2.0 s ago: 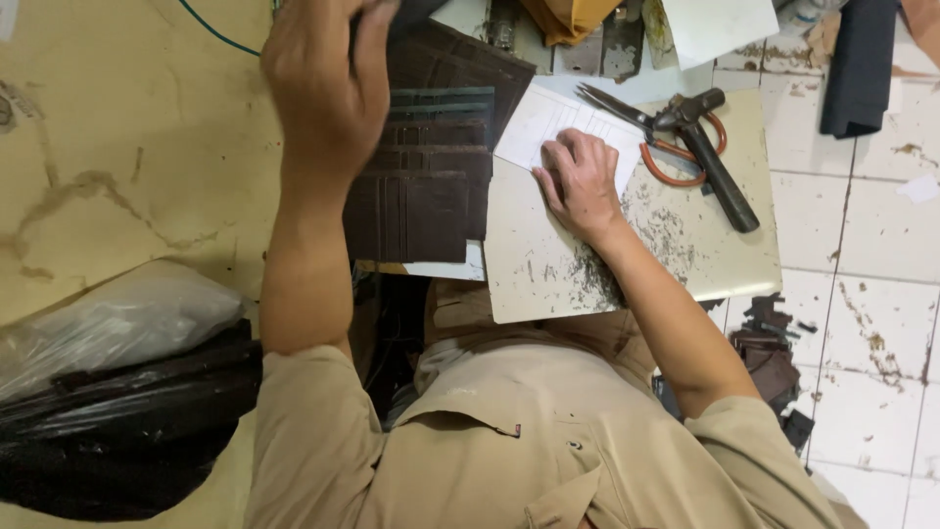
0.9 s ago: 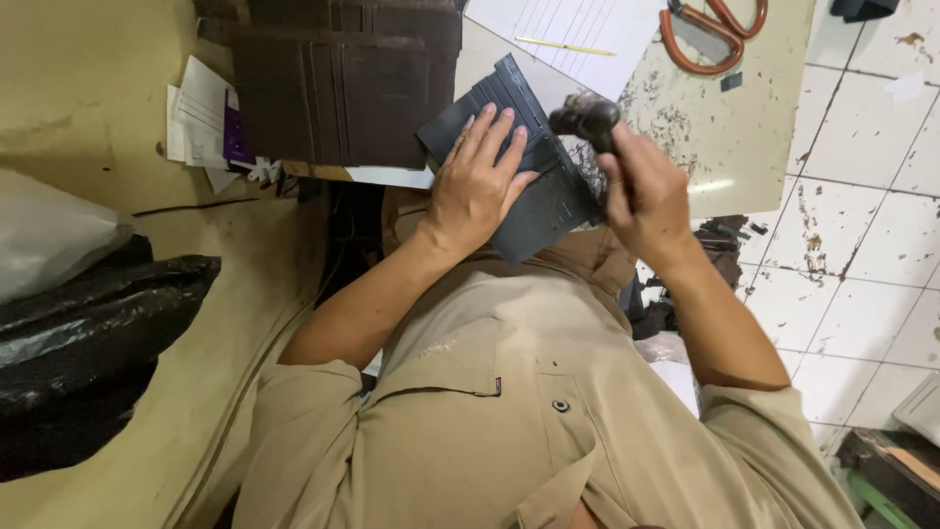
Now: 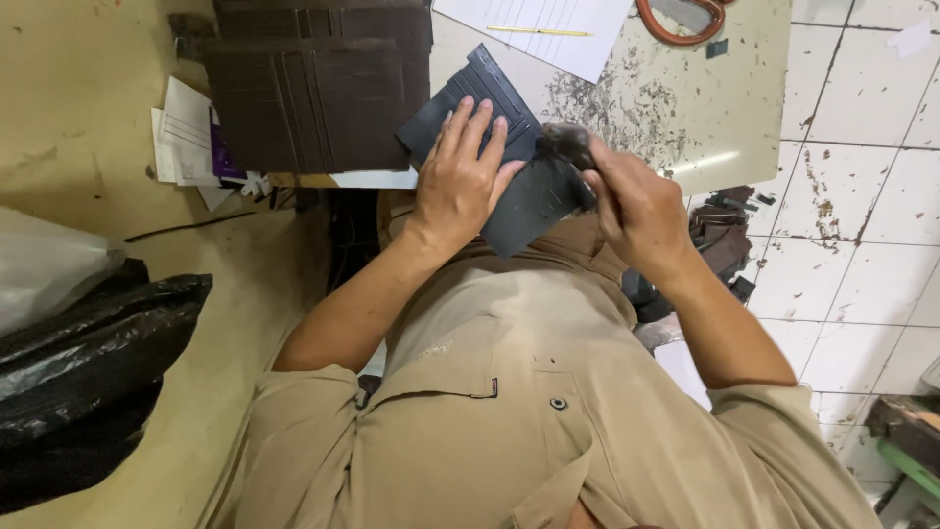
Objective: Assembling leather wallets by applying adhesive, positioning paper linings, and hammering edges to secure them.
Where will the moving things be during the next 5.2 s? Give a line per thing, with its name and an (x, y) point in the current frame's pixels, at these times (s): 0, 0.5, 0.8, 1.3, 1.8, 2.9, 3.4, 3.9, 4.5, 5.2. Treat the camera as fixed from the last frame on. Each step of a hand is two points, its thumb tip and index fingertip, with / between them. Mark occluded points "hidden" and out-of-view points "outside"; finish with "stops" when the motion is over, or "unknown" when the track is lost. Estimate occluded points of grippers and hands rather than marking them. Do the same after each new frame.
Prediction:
dark blue leather wallet panel: (496, 151) (520, 169) (532, 177) (528, 165) (526, 162) (522, 162) (531, 170) stops
dark-handled hammer: (590, 166) (719, 55) (723, 32) stops
left hand: (520, 162)/(504, 123) (514, 129)/(464, 75) (481, 117)/(472, 113) (493, 147)/(466, 101) (500, 144)/(466, 104) (507, 148)/(477, 88) (529, 167)/(504, 105) (546, 178)/(531, 117) (562, 181)/(548, 126) (583, 199)/(580, 141)
right hand: (591, 176)/(586, 137) (698, 50)/(719, 3) (655, 36)/(667, 4) (482, 95)/(477, 83) (480, 92)/(464, 83) (509, 112)/(506, 108) (532, 130)/(524, 122) (537, 162)/(543, 145) (566, 161)/(559, 141) (610, 178)/(596, 158)

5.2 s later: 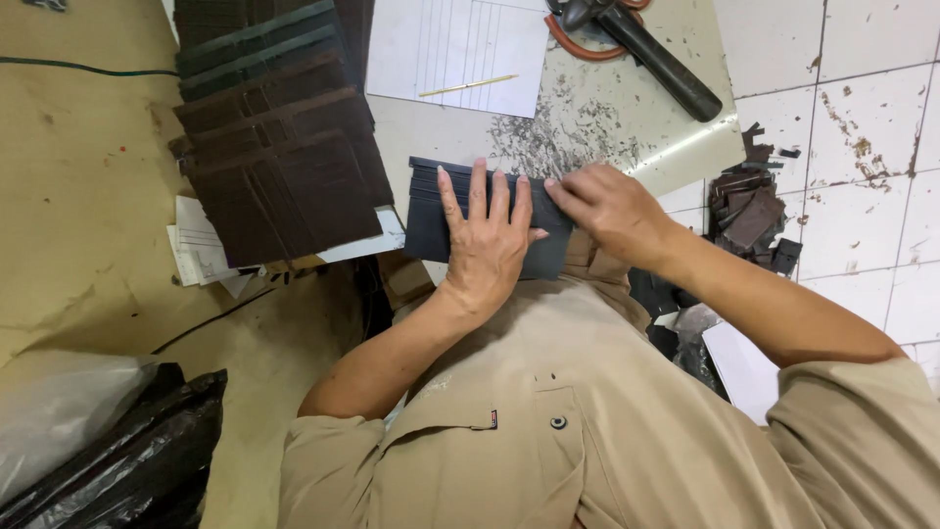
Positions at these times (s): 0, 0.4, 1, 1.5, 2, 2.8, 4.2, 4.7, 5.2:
dark-handled hammer: (652, 53) (652, 53) (652, 53) (667, 68) (616, 211) (560, 196) (468, 179) (506, 181) (567, 185)
left hand: (548, 230)/(528, 182) (565, 234)/(554, 189) (574, 239)/(571, 193) (571, 237)/(562, 202) (570, 266)/(551, 216) (515, 288)/(522, 226) (497, 248)/(502, 229) (520, 256)/(514, 221) (529, 276)/(518, 214)
right hand: (569, 206)/(554, 189) (585, 208)/(572, 193) (610, 206)/(599, 188) (612, 55)/(625, 41) (596, 212)/(594, 184) (533, 202)/(526, 167) (426, 191)/(418, 163) (466, 194)/(457, 164) (538, 187)/(534, 155)

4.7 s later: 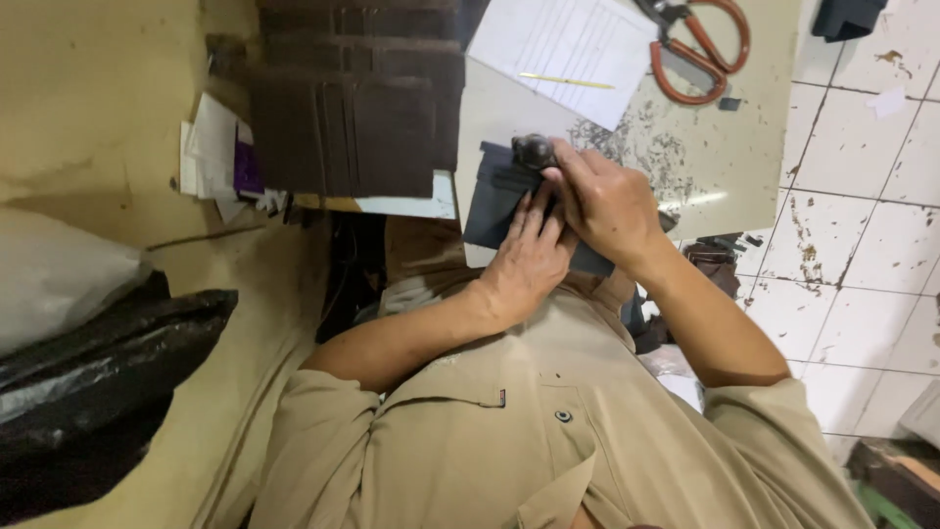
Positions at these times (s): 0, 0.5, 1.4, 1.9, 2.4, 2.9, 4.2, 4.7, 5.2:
dark blue leather wallet panel: (543, 210) (548, 208) (554, 204) (565, 185) stops
dark-handled hammer: (573, 176) (627, 198) (682, 207) (736, 64) (731, 89) stops
white lined paper template: (562, 50) (562, 50) (562, 50) (587, 49) (604, 57) (615, 220) (568, 180) stops
thin yellow pen refill: (566, 81) (566, 81) (566, 81) (566, 81) (630, 131) hidden (646, 213) (642, 210) (641, 205)
left hand: (562, 252)/(575, 216) (564, 274)/(581, 210) (581, 270)/(626, 196) (566, 39)/outside (595, 1)/(575, 30) (574, 192)/(569, 148) (532, 213)/(529, 138) (539, 202)/(535, 133) (534, 207)/(527, 142)
right hand: (552, 173)/(553, 141) (623, 187)/(628, 157) (682, 199)/(695, 176) (703, 52)/(696, 46) (642, 129)/(635, 122) (688, 227)/(696, 227) (630, 187)/(650, 154) (631, 182)/(645, 146) (627, 179)/(642, 138)

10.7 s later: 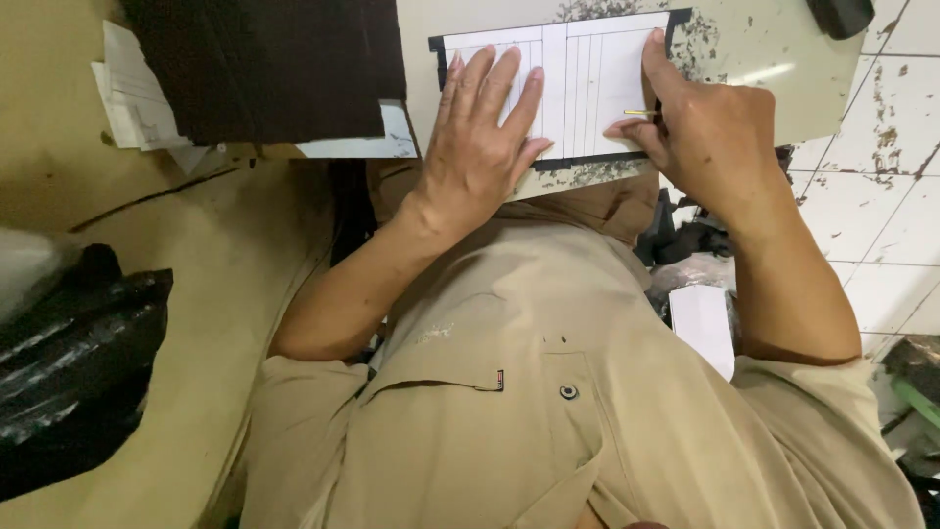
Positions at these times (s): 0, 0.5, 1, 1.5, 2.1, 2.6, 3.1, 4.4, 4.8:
thin yellow pen refill: (643, 113) (646, 109) (608, 77) (452, 157) (453, 102) (429, 5) (671, 65) hidden (544, 176)
left hand: (550, 142)/(537, 73) (580, 136)/(576, 63) (601, 130)/(589, 56) (553, 116)/(605, 61) (589, 119)/(554, 65) (599, 133)/(599, 63) (600, 138)/(593, 59) (515, 140)/(579, 116) (516, 130)/(571, 113)
right hand: (611, 129)/(656, 33) (612, 131)/(657, 34) (591, 69)/(563, 87) (444, 154)/(444, 155) (442, 90)/(446, 93) outside (691, 37)/(673, 50) (507, 180)/(501, 187) (575, 174)/(563, 173)

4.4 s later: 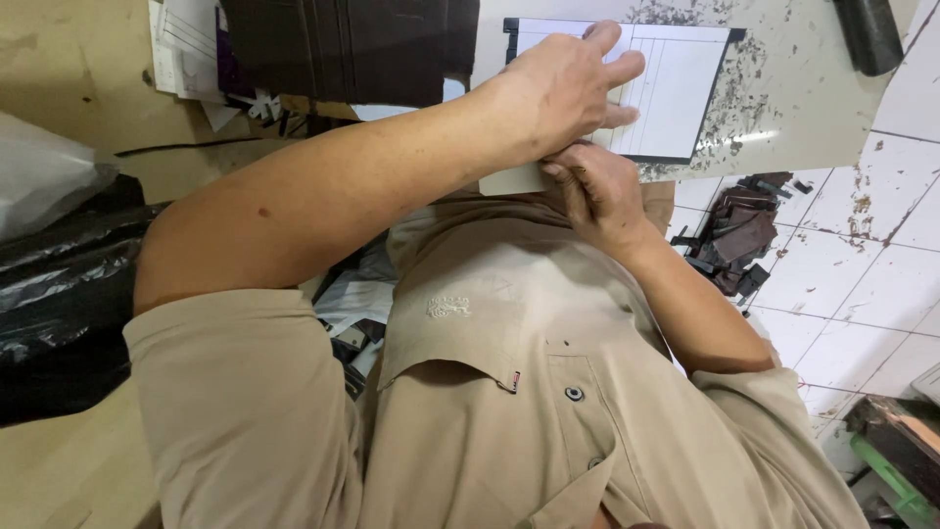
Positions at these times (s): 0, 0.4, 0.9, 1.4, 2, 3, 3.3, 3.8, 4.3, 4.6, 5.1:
thin yellow pen refill: hidden (598, 160) (607, 164) hidden hidden (690, 161) (719, 162) (804, 88) (767, 48) (735, 121) (727, 173)
left hand: (562, 133)/(624, 118) (565, 123)/(619, 114) (568, 126)/(621, 109) (576, 144)/(620, 123) (572, 127)/(617, 118) (573, 120)/(661, 130) (580, 114)/(677, 134) (606, 91)/(694, 139) (603, 99)/(694, 139) (605, 84)/(694, 141) (599, 107)/(696, 138)
right hand: (560, 162)/(551, 169) (629, 161)/(617, 160) (639, 170)/(625, 169) (571, 165)/(559, 175) (572, 169)/(552, 181) (716, 173)/(705, 166) (746, 169)/(735, 167) (808, 91)/(795, 74) (775, 60)/(773, 45) (740, 129)/(742, 115) (734, 179)/(734, 170)

